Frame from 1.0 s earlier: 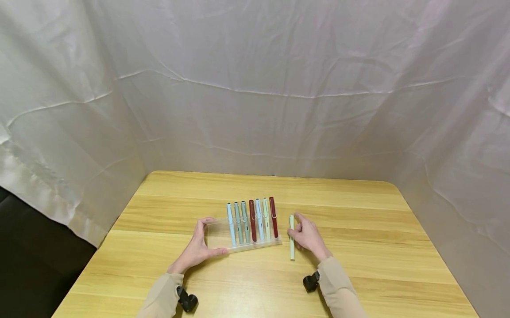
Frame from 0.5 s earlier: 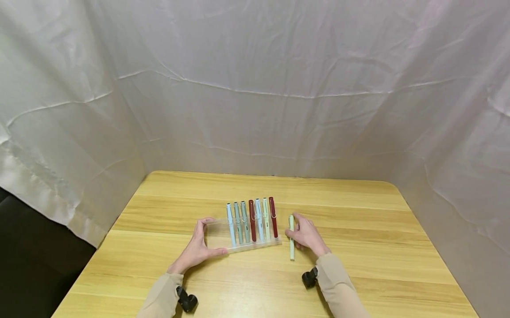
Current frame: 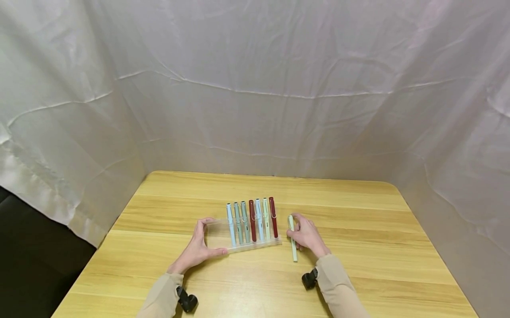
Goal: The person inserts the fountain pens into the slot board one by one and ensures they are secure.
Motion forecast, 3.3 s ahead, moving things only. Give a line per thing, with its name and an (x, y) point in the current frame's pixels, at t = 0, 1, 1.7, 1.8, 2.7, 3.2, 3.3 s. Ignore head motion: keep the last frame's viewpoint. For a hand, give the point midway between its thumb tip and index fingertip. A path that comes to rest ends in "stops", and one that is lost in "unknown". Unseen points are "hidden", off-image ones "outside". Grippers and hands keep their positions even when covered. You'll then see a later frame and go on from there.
pale green fountain pen: (292, 238) (290, 235) (288, 230) (288, 230) (283, 225) (273, 222) (272, 221)
right hand: (291, 223) (291, 218) (289, 215) (289, 214) (286, 210) (277, 208) (274, 208)

